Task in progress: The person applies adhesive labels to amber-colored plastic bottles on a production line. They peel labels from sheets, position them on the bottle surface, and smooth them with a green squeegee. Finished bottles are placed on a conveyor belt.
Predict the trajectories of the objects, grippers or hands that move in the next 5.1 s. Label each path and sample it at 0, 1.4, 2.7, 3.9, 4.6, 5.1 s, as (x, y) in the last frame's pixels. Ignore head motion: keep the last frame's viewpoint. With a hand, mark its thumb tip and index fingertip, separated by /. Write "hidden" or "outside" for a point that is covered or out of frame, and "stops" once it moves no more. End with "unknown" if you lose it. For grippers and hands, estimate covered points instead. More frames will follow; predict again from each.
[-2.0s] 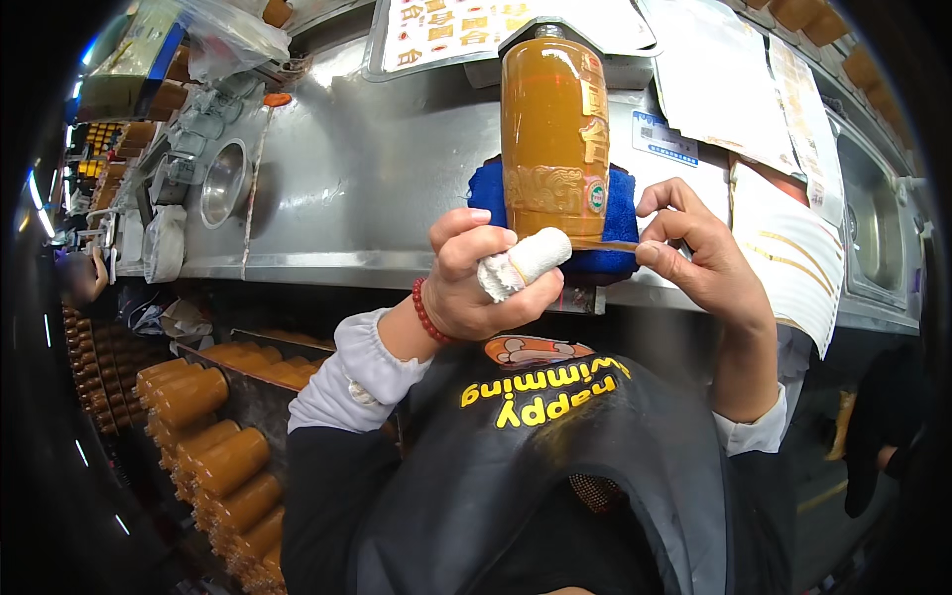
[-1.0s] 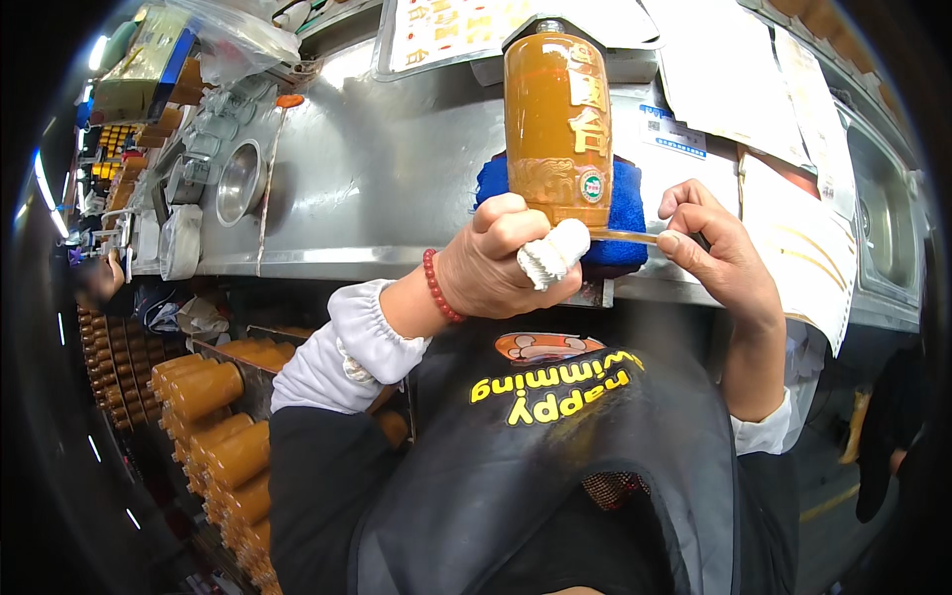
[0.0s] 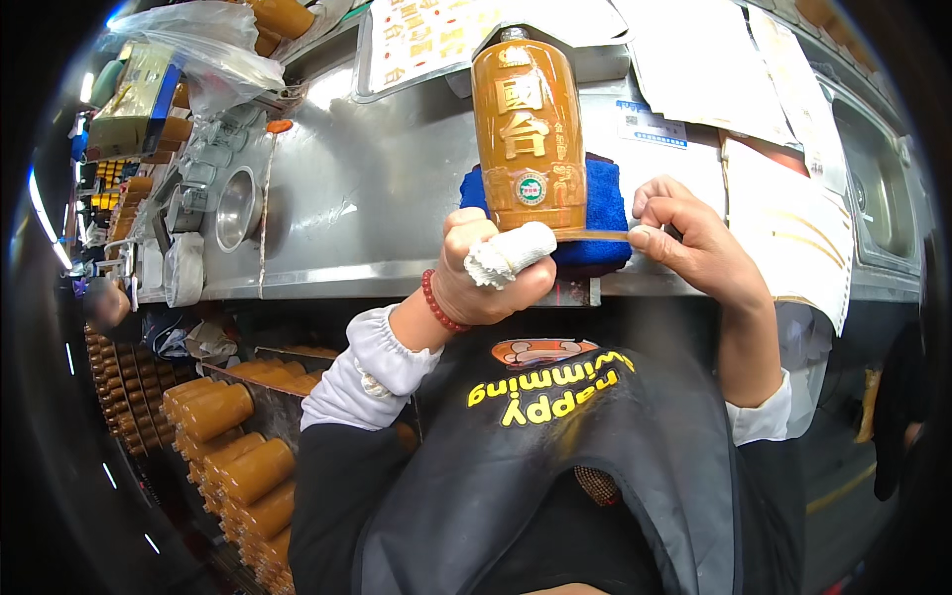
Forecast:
thin gold decal strip: (580, 235) (579, 231) (580, 229) (549, 234) (568, 236) (559, 234)
left hand: (529, 264)/(552, 270) (539, 262)/(558, 249) (538, 261)/(556, 259) (541, 243)/(500, 168) (533, 264)/(557, 250) (544, 233)/(506, 163)
right hand: (630, 243)/(656, 242) (618, 229)/(645, 230) (600, 228)/(629, 225) (591, 245)/(603, 229) stops

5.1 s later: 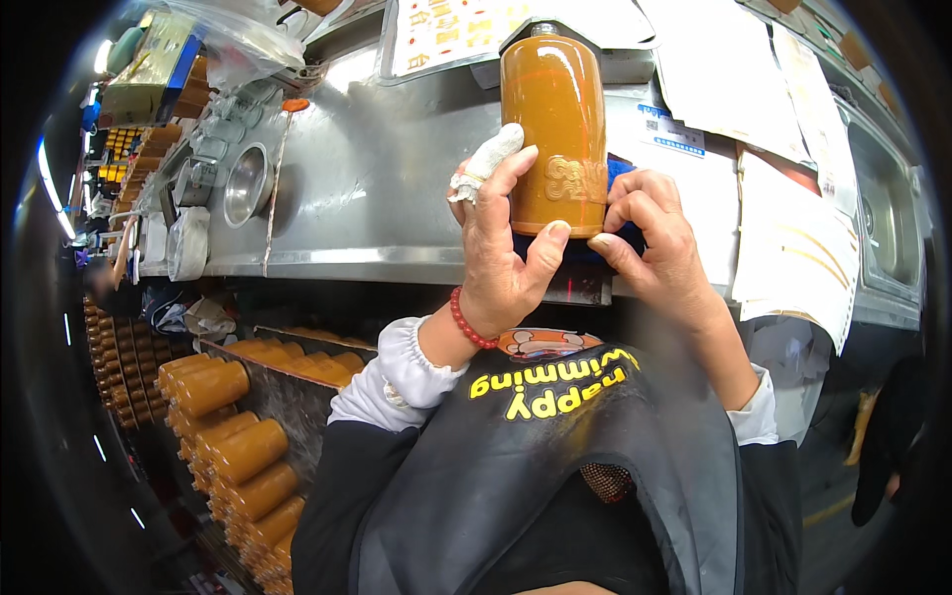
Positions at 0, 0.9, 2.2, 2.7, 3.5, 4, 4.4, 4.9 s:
amber bottle with gold lettering: (553, 132) (553, 128) (537, 145) (537, 147) (536, 146) (560, 140) stops
square gold character decal: hidden hidden hidden hidden (827, 111) (829, 101) (763, 52) (704, 56)
left hand: (559, 228)/(527, 155) (528, 260)/(545, 238) (516, 261)/(465, 195) (512, 260)/(467, 197) (512, 261)/(465, 197) (501, 270)/(456, 175) (744, 43)/outside (689, 28)/(672, 37)
right hand: (598, 242)/(618, 228) (590, 245)/(612, 229) (823, 102)/(831, 121) (836, 118)/(840, 124) (831, 111)/(835, 114) (835, 93)/(839, 95) (781, 57)/(790, 58) (737, 76)/(750, 79)

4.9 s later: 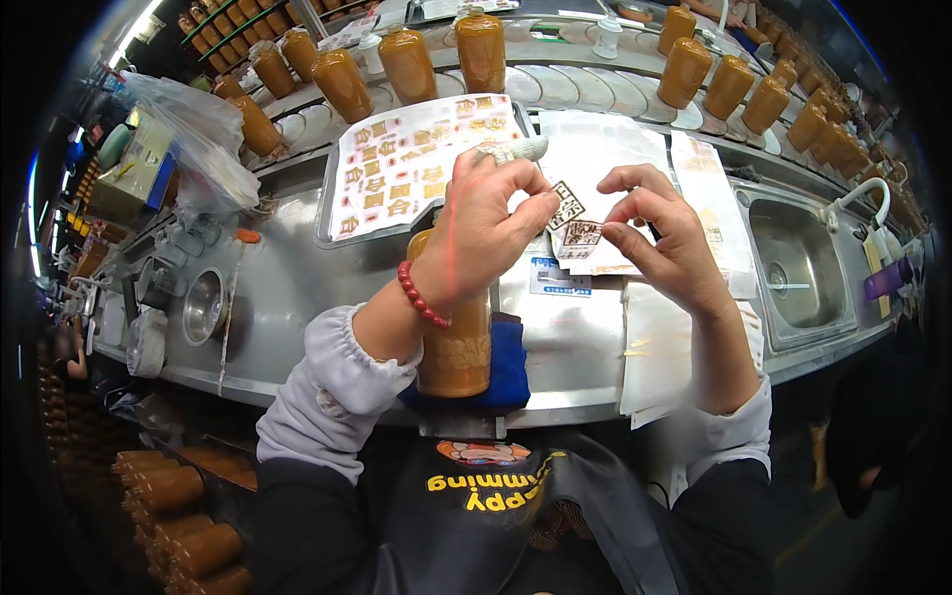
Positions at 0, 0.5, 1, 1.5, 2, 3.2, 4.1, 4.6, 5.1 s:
square gold character decal: (570, 223) (550, 206) (544, 227) (555, 238) (565, 265) (560, 266) (508, 270) (529, 276) (504, 279)
green squeegee: hidden (621, 219) (620, 238) (622, 240) (621, 239) hidden (589, 338) (590, 342) (596, 303)
left hand: (555, 203)/(543, 211) (541, 192)/(547, 203) (524, 201)/(533, 213) (532, 234)/(534, 221) (531, 267)/(539, 264) (544, 227)/(547, 246) (513, 286)/(521, 237) (515, 304)/(529, 292) (512, 289)/(514, 280)
right hand: (601, 234)/(614, 231) (575, 235)/(580, 212) (571, 240)/(584, 233) (579, 247)/(592, 247) (582, 249)/(588, 253) (588, 254)/(592, 257) (568, 296)/(562, 298) (562, 301)/(563, 308) (562, 310)/(571, 309)

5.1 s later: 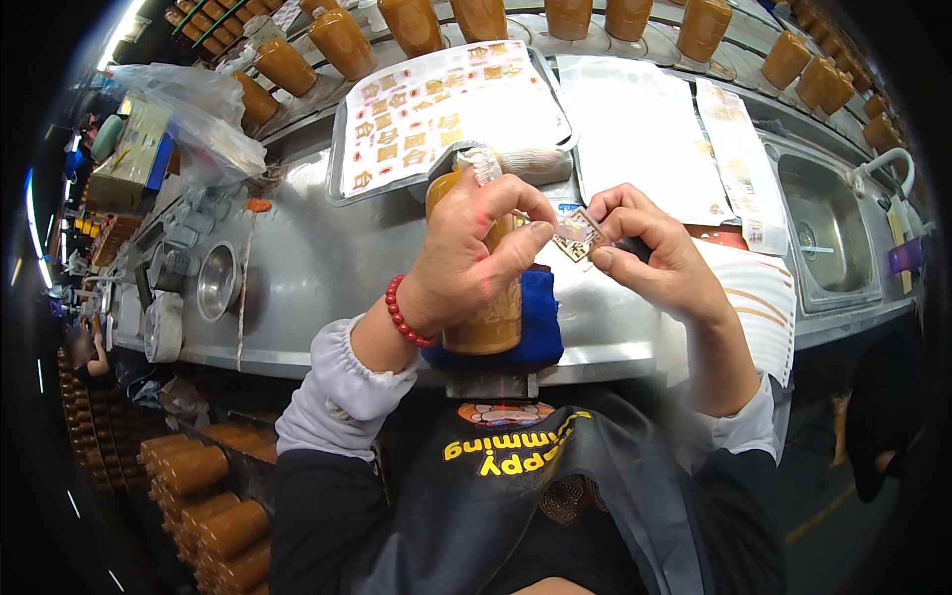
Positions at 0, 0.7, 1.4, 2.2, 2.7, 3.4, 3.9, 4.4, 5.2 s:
square gold character decal: (533, 223) (499, 193) (531, 218) (618, 122) (622, 134) (477, 244) (483, 242) stops
square gold character decal: (577, 234) (739, 151) hidden hidden hidden hidden hidden hidden hidden
green squeegee: (632, 250) (618, 233) (602, 214) hidden hidden hidden (533, 209) hidden hidden
left hand: (542, 234)/(543, 225) (476, 213)/(486, 199) (524, 251)/(549, 218) (483, 284)/(459, 224) (499, 346)/(430, 258) (446, 283)/(424, 216) (473, 249)/(437, 196) (476, 237)/(439, 192) (486, 253)/(438, 200)
right hand: (595, 257)/(605, 256) (750, 146)/(759, 141) (554, 247)/(551, 226) (622, 123)/(630, 120) (625, 126)/(636, 129) (492, 227)/(502, 220) (508, 214)/(497, 196) (502, 268)/(487, 218) (506, 284)/(489, 232)

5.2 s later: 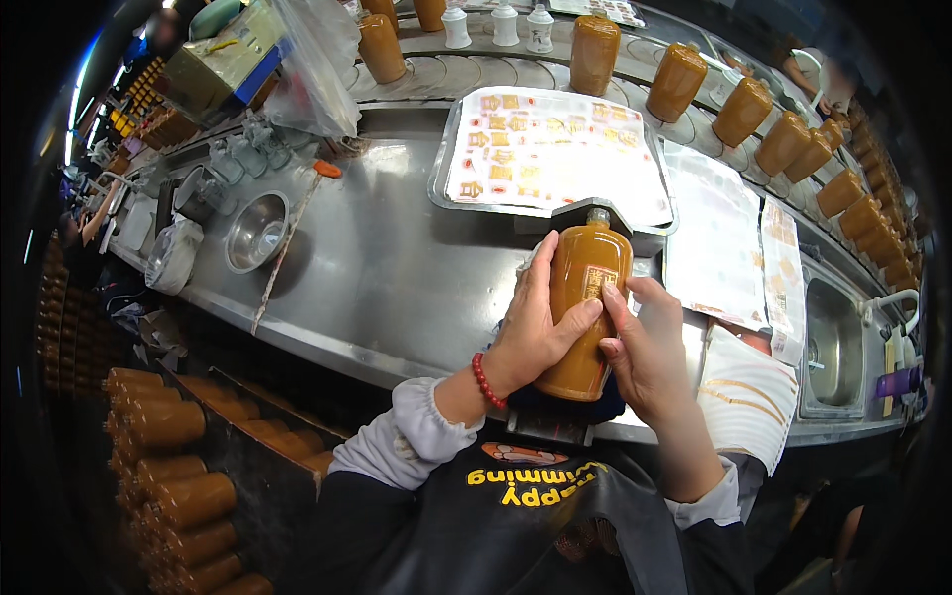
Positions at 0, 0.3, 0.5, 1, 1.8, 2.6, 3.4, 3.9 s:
green squeegee: hidden hidden hidden hidden (621, 245) (604, 300) (649, 353) (622, 323)
left hand: (596, 308)/(550, 240) (591, 310)/(549, 241) (592, 310)/(550, 242) (588, 310)/(549, 241) (583, 314)/(547, 240) (570, 394)/(586, 337) (553, 401)/(570, 331) (594, 294)/(618, 247)
right hand: (603, 341)/(608, 291) (597, 349)/(600, 297) (597, 349)/(602, 296) (603, 343)/(615, 284) (615, 243)/(625, 225) (602, 290)/(603, 268) (642, 348)/(644, 333) (621, 342)/(626, 327)

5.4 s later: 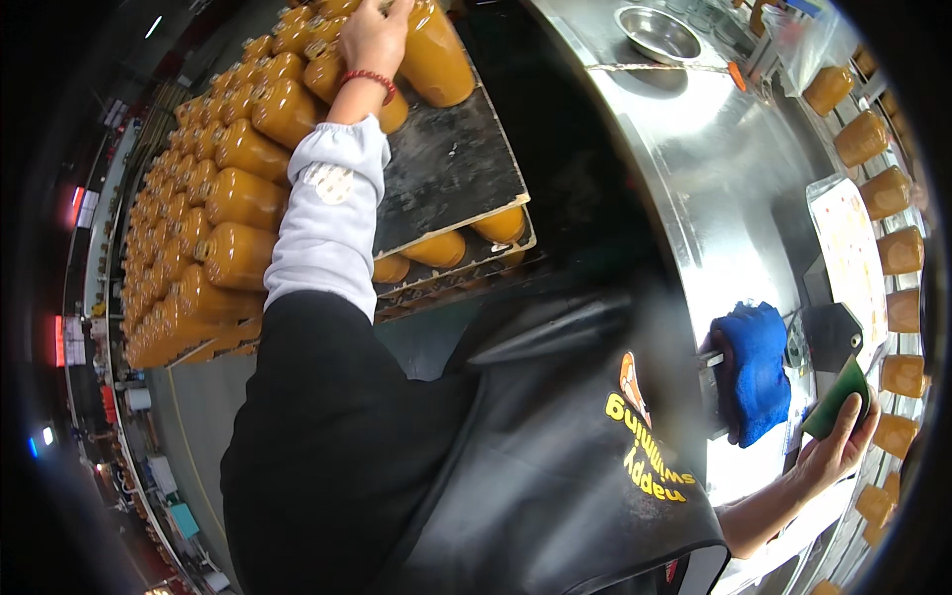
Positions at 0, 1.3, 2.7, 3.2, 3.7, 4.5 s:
green squeegee: (837, 400) hidden hidden hidden hidden (885, 478)
decal with large gold characters and red seal: hidden hidden hidden (866, 389) (856, 425) (863, 445)
left hand: outside/(392, 6) (845, 246)/(849, 234) (839, 343)/(837, 326) (836, 341)/(834, 325) (841, 337)/(840, 325) (755, 407)/(836, 337)

